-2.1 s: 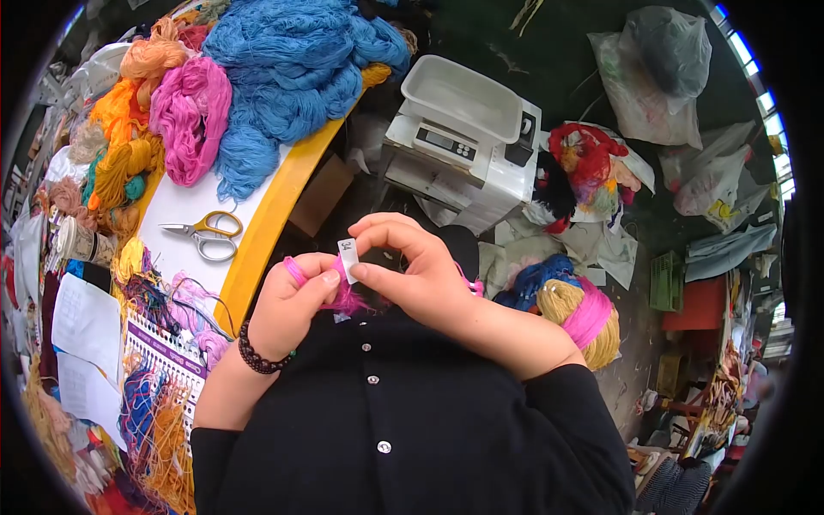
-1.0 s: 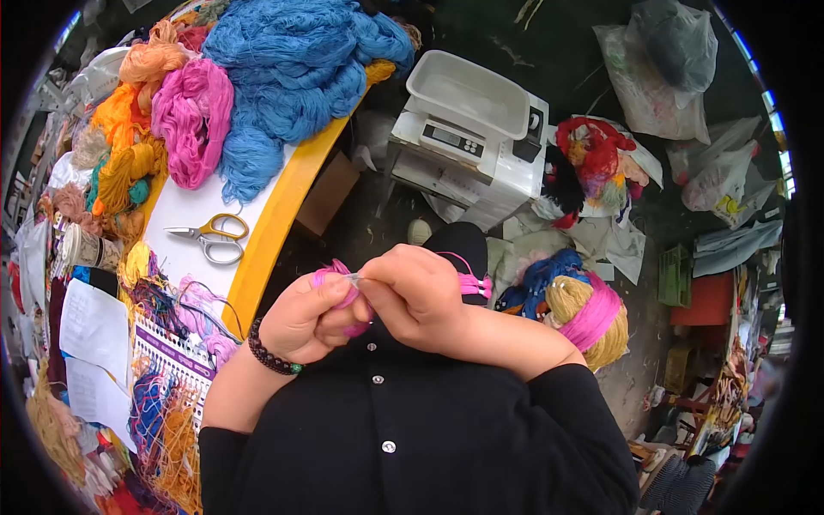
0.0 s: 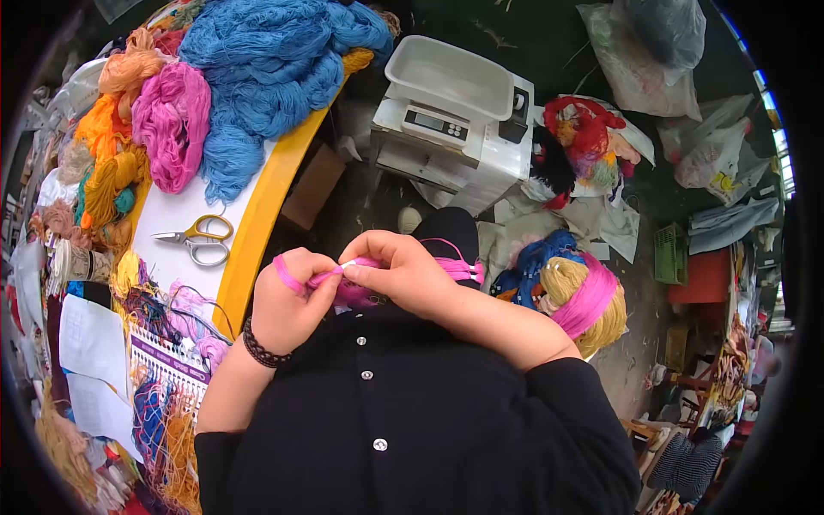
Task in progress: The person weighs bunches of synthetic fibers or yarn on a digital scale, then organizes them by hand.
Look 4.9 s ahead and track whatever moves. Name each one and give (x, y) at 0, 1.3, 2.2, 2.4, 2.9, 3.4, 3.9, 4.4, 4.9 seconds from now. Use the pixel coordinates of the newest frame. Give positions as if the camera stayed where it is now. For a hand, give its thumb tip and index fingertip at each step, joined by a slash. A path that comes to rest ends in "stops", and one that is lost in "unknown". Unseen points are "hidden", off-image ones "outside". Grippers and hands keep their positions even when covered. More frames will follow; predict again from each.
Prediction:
thick pink yarn skein with white tag: (360, 291) (436, 276) (639, 456) (625, 421) hidden hidden hidden hidden hidden
thin bunch of pink threads: (291, 278) (210, 276) (345, 246) (354, 254) (282, 336) (192, 408) (267, 496) (205, 479) (206, 482)
right hand: (349, 270)/(348, 270) (469, 292)/(470, 279) (683, 473)/(689, 470) (630, 416)/(641, 411) (301, 323)/(297, 314) (188, 372)/(189, 371) (51, 105)/(53, 93) (194, 461)/(203, 457) (195, 461)/(205, 456)

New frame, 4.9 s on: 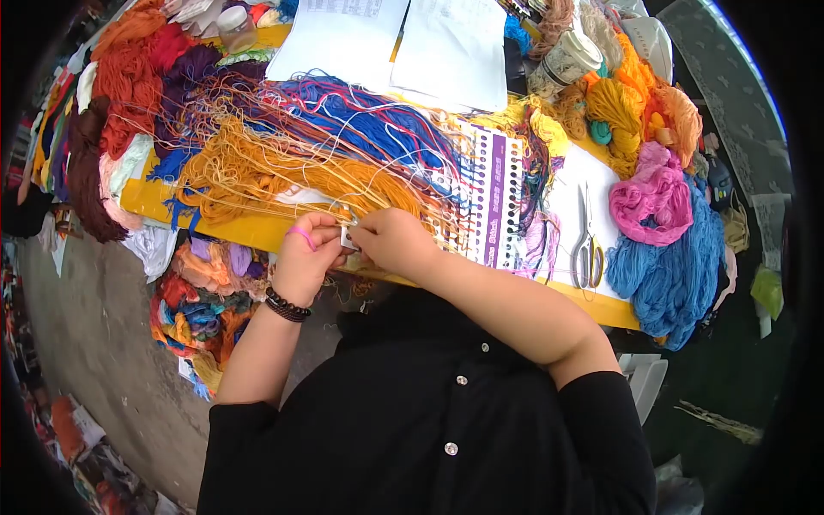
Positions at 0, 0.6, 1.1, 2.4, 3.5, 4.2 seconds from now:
thin bunch of pink threads: (304, 236) (304, 227) (197, 248) (341, 267) (330, 280) (253, 302)
left hand: (338, 238)/(335, 222) (344, 231)/(344, 211) (125, 222)/(130, 198) (341, 270)/(361, 241) (322, 271)/(346, 249) (188, 271)/(198, 266)
right hand: (357, 233)/(364, 248) (367, 224)/(366, 223) (358, 245)/(359, 230) (369, 273)/(370, 270) (369, 278)/(362, 278) (661, 174)/(656, 159)

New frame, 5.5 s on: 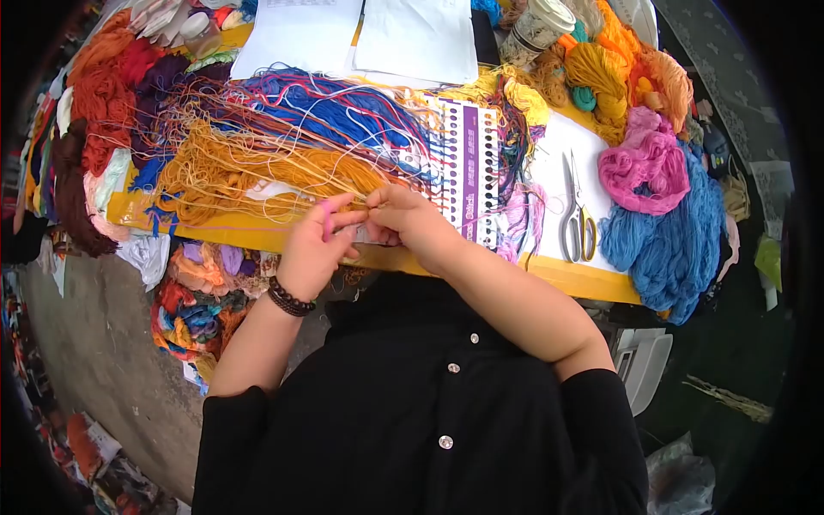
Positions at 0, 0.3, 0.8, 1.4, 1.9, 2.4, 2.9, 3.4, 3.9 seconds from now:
thin bunch of pink threads: (328, 209) (238, 242) (289, 266) (281, 281) (326, 229) (345, 228) (347, 215) (187, 237) (187, 254)
left hand: (350, 227)/(350, 204) (217, 217)/(228, 194) (298, 270)/(311, 222) (209, 276)/(209, 244) (324, 231)/(339, 224) (371, 231)/(367, 220) (376, 227)/(376, 208) (159, 209)/(173, 178) (158, 218)/(163, 191)
right hand: (370, 215)/(370, 210) (360, 234)/(364, 222) (332, 259)/(333, 252) (647, 177)/(637, 192) (407, 231)/(407, 237) (382, 230)/(391, 240) (398, 224)/(395, 218) (389, 238)/(389, 225) (389, 243)/(388, 228)

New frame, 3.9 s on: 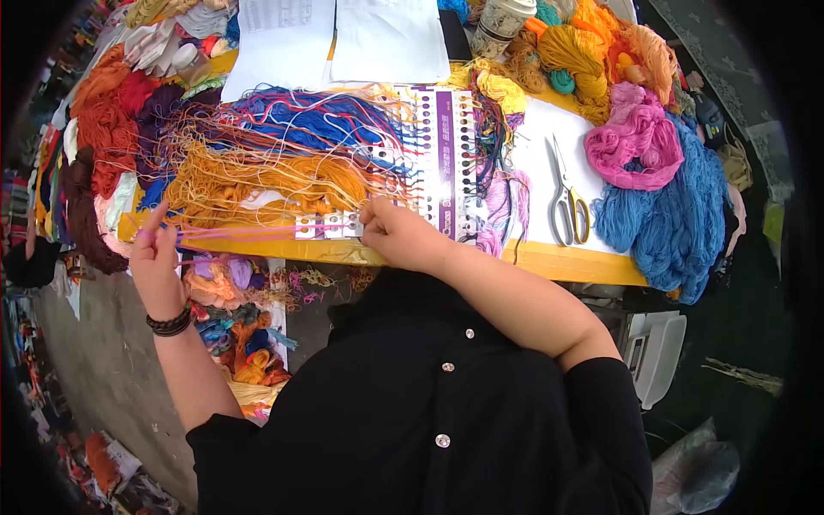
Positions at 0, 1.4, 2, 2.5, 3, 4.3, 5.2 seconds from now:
thin bunch of pink threads: (187, 257) (188, 271) (208, 284) (276, 252) (308, 257) (338, 211) (362, 203)
left hand: (160, 227)/(164, 204) (135, 239)/(147, 225) (162, 263)/(190, 232) (270, 254)/(313, 207) (319, 260)/(348, 218) (358, 218)/(364, 210) (379, 220)/(379, 191)
right hand: (370, 238)/(369, 225) (337, 234)/(335, 236) (314, 243)/(319, 247) (304, 265)/(314, 258) (330, 262)/(332, 259) (385, 216)/(395, 235) (402, 206)/(397, 200)

